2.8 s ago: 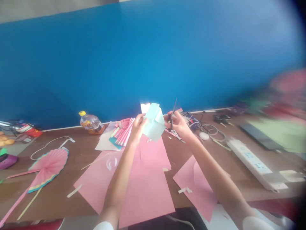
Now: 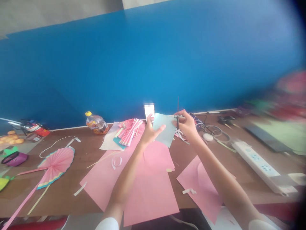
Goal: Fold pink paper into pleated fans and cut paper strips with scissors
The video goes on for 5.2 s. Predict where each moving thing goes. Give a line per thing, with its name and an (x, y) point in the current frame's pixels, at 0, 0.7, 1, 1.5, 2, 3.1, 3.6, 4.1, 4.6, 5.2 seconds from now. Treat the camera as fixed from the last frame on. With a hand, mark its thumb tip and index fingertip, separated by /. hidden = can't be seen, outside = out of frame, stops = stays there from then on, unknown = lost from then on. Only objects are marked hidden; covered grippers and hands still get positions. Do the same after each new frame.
light blue paper sheet: (164, 128) (165, 127) (165, 131) (167, 134) (160, 131) (170, 119) (169, 120) (168, 120) (157, 124) (154, 135)
black-handled scissors: (178, 117) (183, 114) (177, 117) (173, 120) (168, 120) (182, 115) (181, 116) (181, 113) (175, 116) (174, 121)
right hand: (172, 122)/(175, 116) (176, 119)/(180, 113) (172, 121)/(175, 115) (166, 123)/(168, 119) (166, 125)/(168, 119) (176, 119)/(179, 113) (176, 120)/(178, 114) (176, 119)/(178, 114) (170, 119)/(171, 116) (172, 128)/(173, 122)

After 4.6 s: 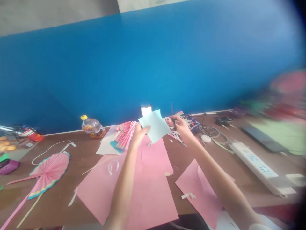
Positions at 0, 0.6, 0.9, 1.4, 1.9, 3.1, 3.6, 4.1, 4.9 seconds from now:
light blue paper sheet: (155, 126) (151, 137) (155, 157) (155, 157) (146, 142) (151, 138) (156, 130) (158, 123) (162, 134)
black-handled scissors: (173, 118) (171, 123) (164, 133) (162, 135) (164, 129) (163, 126) (171, 122) (174, 119) (183, 114)
left hand: (152, 126)/(149, 121) (137, 131)/(140, 133) (136, 132)/(136, 136) (144, 146)/(144, 145) (143, 127)/(143, 128) unknown
right hand: (168, 121)/(168, 118) (170, 129)/(171, 124) (165, 140)/(160, 134) (163, 139)/(158, 133) (162, 136)/(159, 127) (163, 133)/(161, 124) (168, 128)/(168, 118) (169, 124)/(171, 116) (175, 122)/(175, 112)

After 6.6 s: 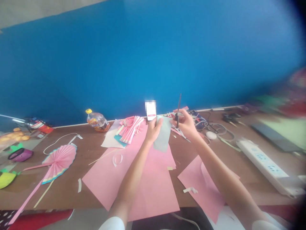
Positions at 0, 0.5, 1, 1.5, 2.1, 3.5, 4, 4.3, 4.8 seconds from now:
light blue paper sheet: (163, 134) (163, 133) (164, 133) (163, 134) (164, 138) (162, 131) (162, 130) (163, 130) (163, 125)
black-handled scissors: (178, 114) (177, 115) (178, 114) (177, 116) (174, 118) (182, 116) (186, 111) (184, 113) (181, 113)
left hand: (163, 118)/(161, 125) (159, 117)/(159, 124) (160, 117)/(158, 125) (163, 119)/(162, 127) (169, 124)/(168, 129) (167, 124)/(167, 126) (165, 122)/(164, 124) stops
right hand: (170, 122)/(174, 113) (171, 122)/(173, 112) (171, 122)/(174, 112) (170, 123)/(172, 112) (173, 123)/(171, 112) (177, 123)/(177, 110) (177, 120)/(179, 107) (175, 121)/(177, 109) (172, 123)/(174, 108)

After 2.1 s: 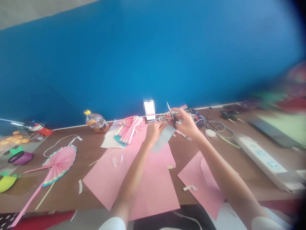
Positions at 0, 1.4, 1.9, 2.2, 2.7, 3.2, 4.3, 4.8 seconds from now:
light blue paper sheet: (163, 137) (161, 131) (161, 129) (161, 129) (162, 124) (161, 127) (162, 132) (160, 132)
black-handled scissors: (173, 117) (180, 115) (184, 110) (182, 111) (179, 112) (172, 118) (179, 113) (176, 114)
left hand: (168, 123)/(167, 128) (165, 124)/(166, 125) (164, 121)/(163, 123) (165, 122)/(164, 123) (166, 122)/(165, 123) (157, 115)/(159, 121) (164, 120)/(163, 122) (164, 122)/(164, 120)
right hand: (171, 122)/(169, 111) (176, 122)/(175, 109) (176, 119)/(177, 106) (173, 120)/(175, 108) (171, 123)/(173, 107) (167, 126)/(168, 111) (170, 121)/(173, 108) (169, 121)/(171, 111)

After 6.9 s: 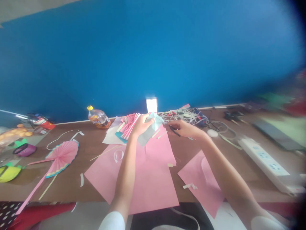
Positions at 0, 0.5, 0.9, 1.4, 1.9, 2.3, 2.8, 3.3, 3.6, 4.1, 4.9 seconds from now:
light blue paper sheet: (150, 129) (150, 129) (150, 129) (149, 129) (149, 129) (150, 129) (154, 130) (153, 131) (152, 132) (155, 134) (148, 128)
black-handled scissors: (171, 127) (171, 126) (170, 126) (170, 126) (171, 126) (171, 126) (172, 126) (170, 126) (171, 126) (170, 120) (169, 125)
left hand: (155, 119)/(154, 122) (154, 119)/(155, 121) (154, 119)/(154, 121) (154, 119)/(154, 121) (153, 118)/(151, 123) (153, 117)/(153, 121) (158, 119)/(159, 122) (157, 119)/(158, 124) (156, 119)/(154, 125) (161, 123)/(158, 127) (153, 118)/(152, 120)
right hand: (170, 133)/(163, 127) (169, 133)/(164, 128) (170, 132)/(165, 129) (170, 132)/(164, 129) (170, 131)/(165, 129) (170, 132)/(165, 128) (172, 132)/(169, 132) (171, 131)/(167, 131) (169, 130)/(166, 130) (166, 126)/(166, 116) (168, 131)/(164, 127)

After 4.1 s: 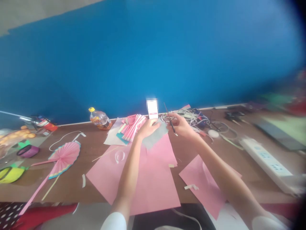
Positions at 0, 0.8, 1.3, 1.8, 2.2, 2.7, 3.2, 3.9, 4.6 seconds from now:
light blue paper sheet: (155, 135) (149, 129) (150, 129) (150, 129) (150, 130) (150, 130) (150, 130) (152, 132) (131, 135)
black-handled scissors: (170, 121) (169, 126) (170, 126) (169, 127) (169, 127) (169, 127) (169, 127) (168, 128) (175, 124)
left hand: (161, 124)/(158, 128) (153, 119)/(153, 121) (154, 119)/(156, 121) (154, 120)/(155, 121) (154, 120)/(155, 122) (154, 120)/(154, 122) (154, 120)/(154, 123) (157, 122)/(156, 126) (138, 126)/(135, 128)
right hand: (167, 127)/(166, 116) (168, 132)/(164, 128) (166, 132)/(162, 127) (167, 133)/(162, 128) (166, 133)/(162, 128) (167, 132)/(163, 129) (168, 132)/(163, 129) (167, 132)/(167, 134) (172, 127)/(171, 127)

